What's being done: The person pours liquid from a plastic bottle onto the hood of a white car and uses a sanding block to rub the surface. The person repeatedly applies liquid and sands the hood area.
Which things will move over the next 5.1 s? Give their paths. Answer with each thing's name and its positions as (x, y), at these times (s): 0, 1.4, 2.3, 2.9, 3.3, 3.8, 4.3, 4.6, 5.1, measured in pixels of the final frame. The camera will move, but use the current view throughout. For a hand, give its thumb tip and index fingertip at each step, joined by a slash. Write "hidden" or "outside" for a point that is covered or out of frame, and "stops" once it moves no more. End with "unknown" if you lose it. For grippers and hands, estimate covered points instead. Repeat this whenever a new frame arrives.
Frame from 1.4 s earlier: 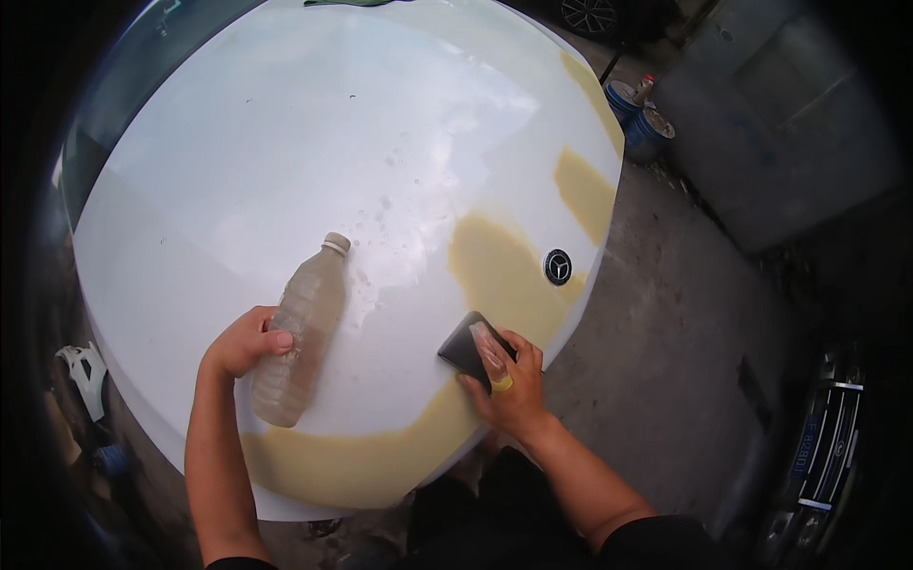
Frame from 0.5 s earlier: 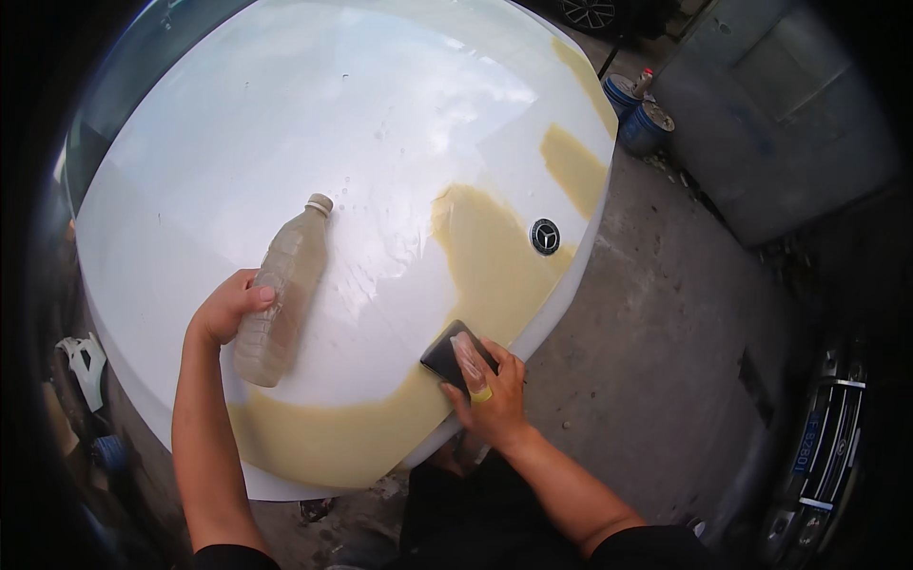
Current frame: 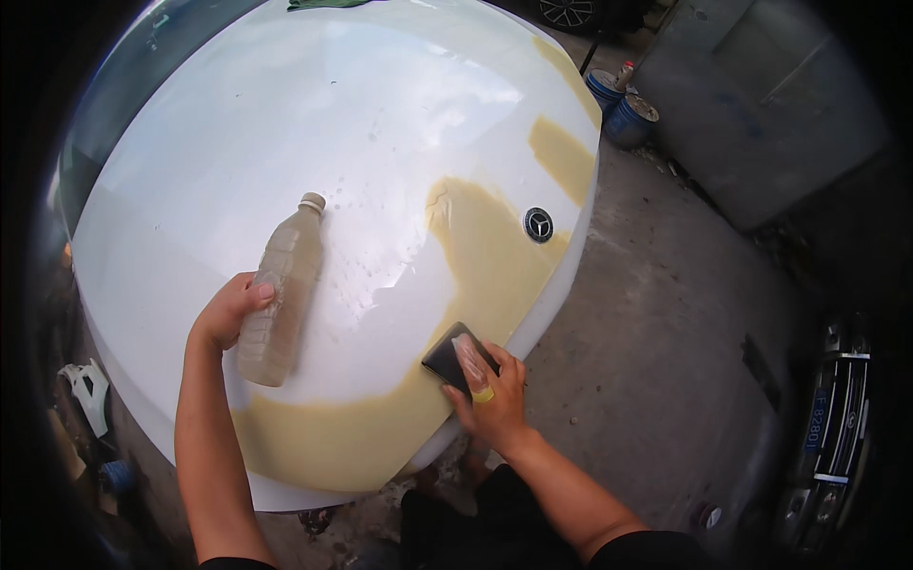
translucent plastic bottle: (281, 294) (285, 288) (280, 287) (279, 286) (281, 284) (279, 283) (283, 282) (287, 260) (227, 202)
black sanding block: (461, 359) (463, 330) (494, 323) (476, 374) (489, 365) (480, 378) (471, 387) (536, 281) (528, 275)
left hand: (269, 289)/(288, 291) (268, 287)/(289, 291) (265, 283)/(286, 292) (261, 282)/(285, 291) (262, 280)/(285, 289) (261, 279)/(285, 289) (265, 277)/(289, 287) (272, 266)/(287, 258) (260, 214)/(219, 185)
right hand: (451, 376)/(458, 334) (445, 348)/(468, 303) (471, 347)/(497, 307) (458, 382)/(489, 346) (472, 371)/(506, 335) (465, 384)/(499, 350) (456, 391)/(490, 358) (511, 299)/(553, 267) (504, 301)/(543, 264)

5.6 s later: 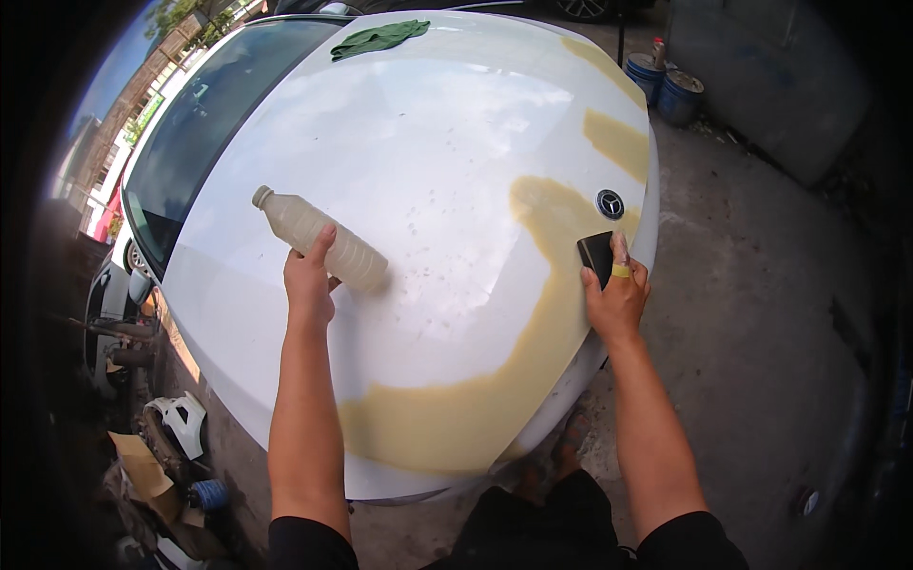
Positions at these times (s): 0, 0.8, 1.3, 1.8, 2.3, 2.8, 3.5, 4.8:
translucent plastic bottle: (324, 241) (323, 296) (332, 303) (341, 306) (342, 313) stops
black sanding block: (601, 258) (578, 307) (654, 359) (667, 393) (667, 395) (684, 398) (679, 394) (684, 405)
left hand: (332, 227)/(321, 230) (312, 270)/(298, 288) (320, 281)/(291, 296) (325, 287)/(289, 301) unknown
right hand: (583, 287)/(613, 246) (567, 325)/(595, 284) (639, 370)/(675, 340) (651, 403)/(687, 373) (654, 405)/(687, 373) (669, 409)/(698, 380) (664, 405)/(699, 374) (670, 414)/(705, 381)

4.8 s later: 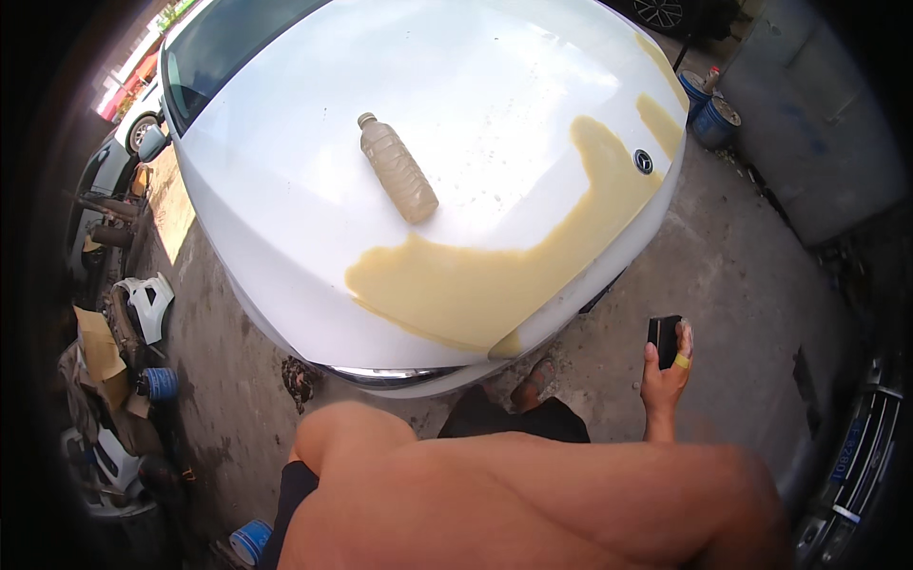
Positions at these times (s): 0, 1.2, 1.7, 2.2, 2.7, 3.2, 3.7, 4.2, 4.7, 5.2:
translucent plastic bottle: (398, 170) (398, 170) (398, 170) (398, 170) (398, 170) (382, 182) (408, 121) (470, 106) stops
black sanding block: (665, 341) (659, 335) (661, 336) (658, 338) (645, 326) (575, 267) (569, 255) (554, 258) stops
right hand: (652, 346)/(686, 325) (647, 340)/(679, 318) (648, 343)/(682, 321) (644, 343)/(678, 321) (630, 337)/(664, 310) (556, 285)/(584, 253) (552, 275)/(573, 241) (533, 279)/(562, 243) (525, 282)/(550, 248) (527, 273)/(556, 236)

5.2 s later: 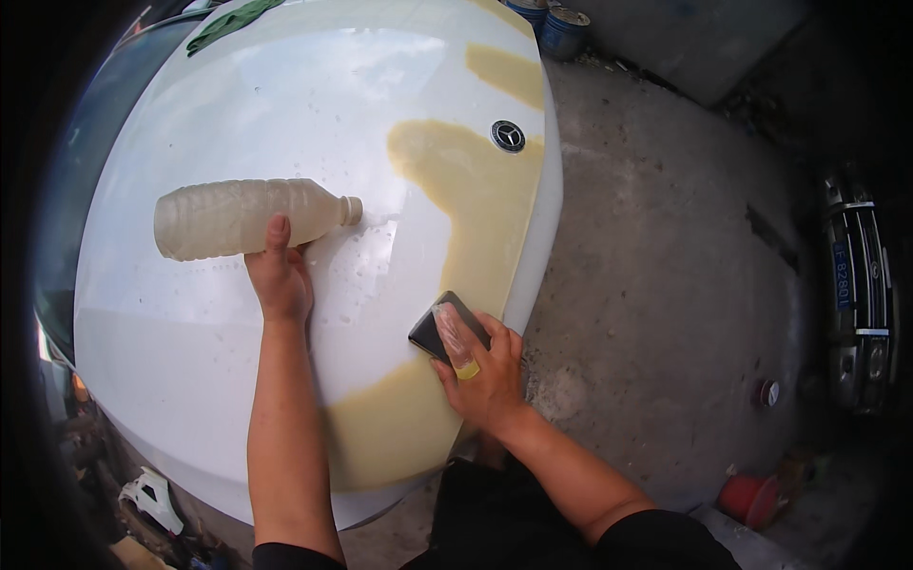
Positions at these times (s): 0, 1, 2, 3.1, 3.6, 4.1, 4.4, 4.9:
black sanding block: (449, 331) (452, 256) (462, 204) (448, 348) (452, 342) (468, 315) (489, 268) (500, 286)
left hand: (274, 213)/(271, 191) (267, 214)/(274, 190) (268, 210)/(276, 188) (262, 217)/(268, 193) (259, 218)/(266, 195) stops
right hand: (438, 357)/(445, 304) (439, 288)/(446, 233) (448, 232)/(463, 176) (438, 379)/(442, 332) (444, 372)/(447, 325) (454, 347)/(470, 296) (471, 293)/(492, 241) (480, 311)/(505, 260)

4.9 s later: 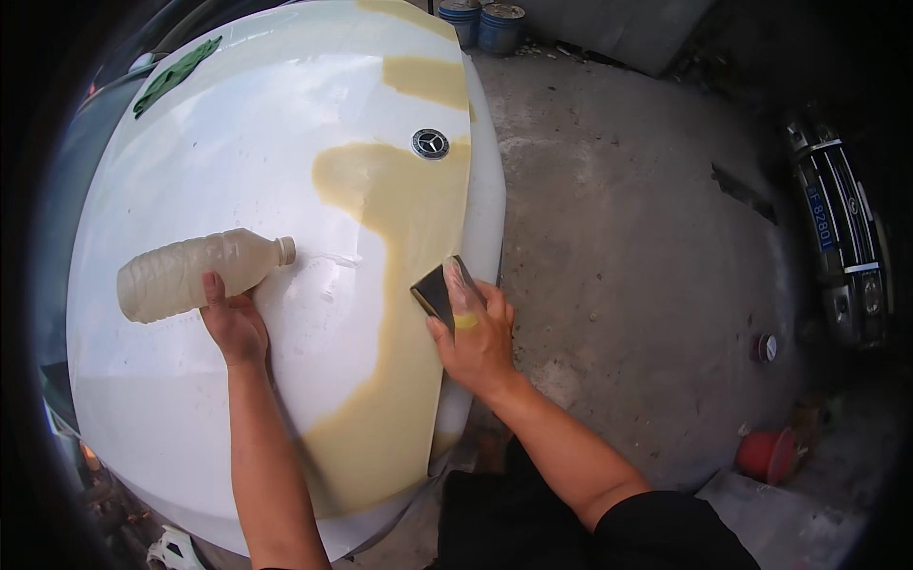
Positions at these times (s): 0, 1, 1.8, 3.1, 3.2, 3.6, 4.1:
translucent plastic bottle: (201, 274) (201, 274) (202, 273) (205, 193) stops
black sanding block: (448, 295) (445, 337) (464, 206) (378, 172) (407, 214) (388, 181) (417, 197)
left hand: (204, 271)/(214, 245) (200, 274)/(211, 247) (202, 271)/(213, 247) (212, 176)/(213, 175) (207, 180)/(211, 177) (215, 178)/(213, 174) (220, 176)/(221, 170)
right hand: (435, 323)/(448, 268) (433, 370)/(438, 323) (451, 238)/(467, 183) (382, 212)/(382, 161) (406, 248)/(403, 193) (385, 215)/(381, 160) (414, 230)/(409, 168)

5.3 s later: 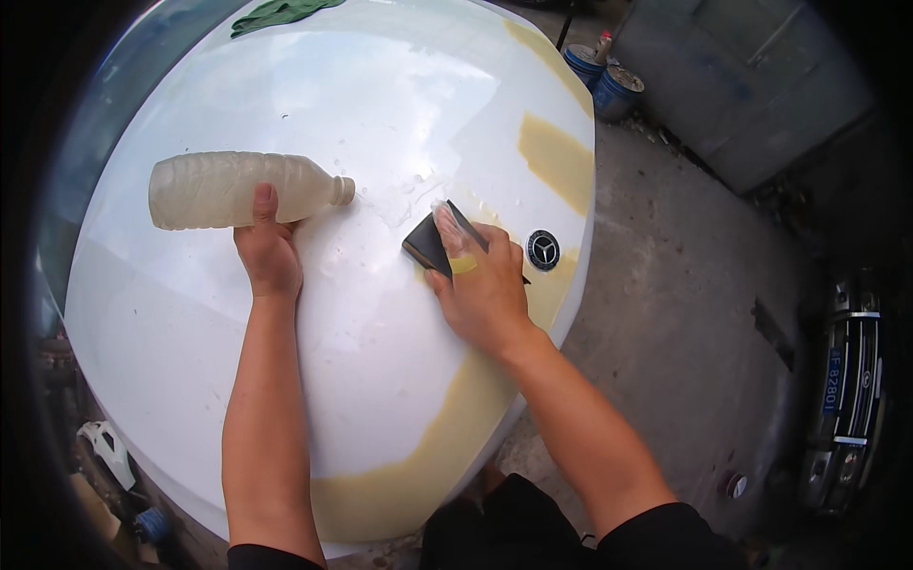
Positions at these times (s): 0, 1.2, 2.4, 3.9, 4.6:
black sanding block: (444, 241) (417, 216) (457, 337) (416, 229) (444, 355)
right hand: (434, 275)/(441, 212) (411, 250)/(407, 180) (450, 365)/(450, 312) (412, 263)/(407, 198) (436, 370)/(425, 321)

